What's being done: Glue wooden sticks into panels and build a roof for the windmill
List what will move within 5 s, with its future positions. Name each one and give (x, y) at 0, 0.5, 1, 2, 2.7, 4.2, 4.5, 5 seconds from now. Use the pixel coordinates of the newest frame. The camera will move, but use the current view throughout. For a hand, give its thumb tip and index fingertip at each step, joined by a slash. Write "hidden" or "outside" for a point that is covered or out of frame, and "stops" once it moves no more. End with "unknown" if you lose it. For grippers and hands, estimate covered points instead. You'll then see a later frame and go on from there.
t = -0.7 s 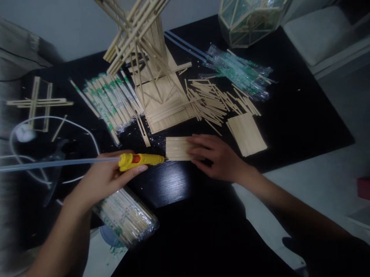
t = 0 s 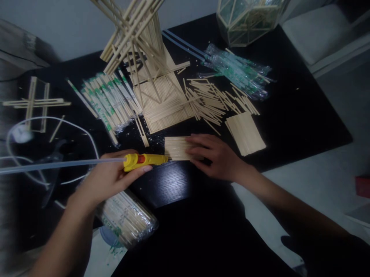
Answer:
yellow hot glue gun: (143, 161) (152, 161) (162, 160) (174, 161) (156, 161) (138, 160) stops
left hand: (147, 167)/(141, 170) (158, 168)/(150, 170) (167, 167)/(161, 166) (178, 167)/(167, 167) (161, 167)/(154, 167) (144, 167)/(140, 166) stops
right hand: (193, 158)/(187, 155) (196, 159)/(186, 155) (199, 159)/(186, 155) (200, 161)/(184, 146) stops

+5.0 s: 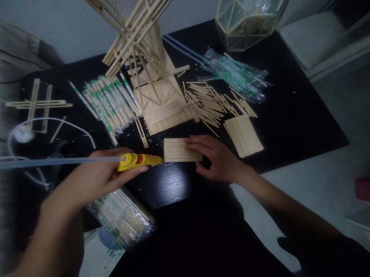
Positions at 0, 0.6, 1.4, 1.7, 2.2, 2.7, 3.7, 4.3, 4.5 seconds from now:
yellow hot glue gun: (138, 160) (144, 161) (177, 161) (161, 160) (102, 136) (107, 115) (112, 122) stops
left hand: (145, 168)/(139, 169) (149, 168)/(141, 169) (181, 168)/(176, 166) (165, 167)/(158, 168) (110, 146)/(106, 142) (114, 128)/(103, 118) (167, 164)/(172, 157) (169, 165)/(171, 162) (169, 165)/(171, 163)
right hand: (198, 162)/(182, 148) (198, 161)/(183, 148) (198, 162)/(183, 148) (198, 161)/(183, 148) (198, 162)/(182, 149) (198, 161)/(184, 149) (187, 160)/(180, 158) stops

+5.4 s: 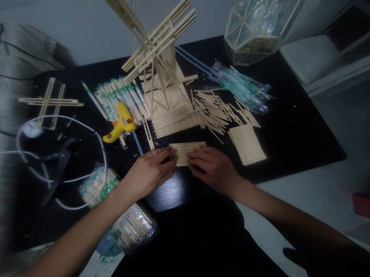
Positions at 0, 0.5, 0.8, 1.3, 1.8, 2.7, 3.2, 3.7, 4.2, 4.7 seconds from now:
left hand: (175, 169)/(175, 165) (175, 168)/(175, 166) (175, 168)/(175, 166) (175, 168)/(175, 166) (175, 167)/(175, 166) (176, 168)/(176, 166) (175, 168)/(175, 167) (176, 167)/(176, 165) (175, 167)/(175, 166) (175, 165)/(178, 153)
right hand: (190, 163)/(187, 163) (190, 163)/(187, 163) (189, 163)/(187, 163) (189, 163)/(185, 162) (189, 163)/(184, 162) (189, 163)/(184, 162) (188, 163)/(184, 162) (189, 162)/(184, 162) (189, 163)/(184, 163) (199, 160)/(196, 147)

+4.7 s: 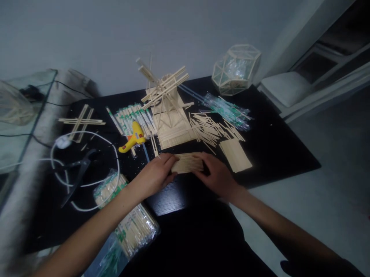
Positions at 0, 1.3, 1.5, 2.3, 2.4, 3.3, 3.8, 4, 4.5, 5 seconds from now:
wooden stick panel: (187, 163) (180, 171) (171, 168) (174, 168) (175, 167) (179, 166) (187, 166) (189, 167) (181, 168) (182, 168)
wooden stick panel: (236, 155) (224, 159) (202, 167) (193, 168) (193, 168) (192, 168) (197, 168) (198, 167) (193, 167) (192, 166)
left hand: (176, 172)/(179, 161) (182, 163)/(179, 162) (172, 161)/(167, 159) (174, 165)/(168, 152) (174, 165)/(169, 152) (185, 180)/(179, 153) (185, 187)/(180, 140) (187, 188)/(187, 141) (185, 189)/(180, 141) (186, 189)/(179, 142)
right hand: (196, 166)/(193, 156) (221, 156)/(230, 135) (203, 165)/(205, 144) (192, 170)/(194, 152) (194, 170)/(194, 153) (194, 188)/(191, 166) (194, 185)/(189, 165) (195, 183)/(187, 164) (191, 185)/(185, 172) (190, 184)/(186, 171)

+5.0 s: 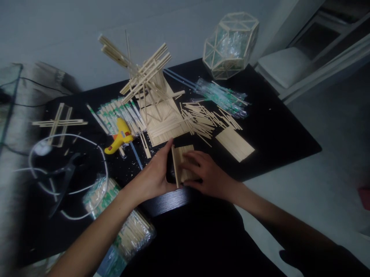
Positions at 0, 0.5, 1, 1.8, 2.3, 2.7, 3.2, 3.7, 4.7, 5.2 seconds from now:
wooden stick panel: (235, 145) (233, 143) (211, 156) (201, 159) (202, 163) stops
right hand: (185, 181)/(180, 168) (228, 148)/(236, 131) (210, 154)/(208, 136) (194, 173)/(194, 138) (208, 196)/(196, 139) (206, 195)/(196, 138) (205, 193)/(194, 138) (205, 193)/(194, 138) (202, 190)/(195, 142) (202, 189)/(195, 142)

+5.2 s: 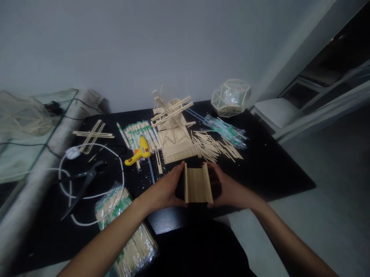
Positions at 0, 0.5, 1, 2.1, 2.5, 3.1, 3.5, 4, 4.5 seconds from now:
wooden stick panel: (207, 183) (205, 182) (200, 183) stops
right hand: (207, 209)/(203, 164) (206, 208)/(201, 164) (201, 207)/(195, 164) (203, 210)/(197, 164) (205, 194)/(202, 168) (203, 186)/(202, 173) (201, 184)/(203, 170) (193, 198)/(195, 160) (197, 213)/(192, 162)

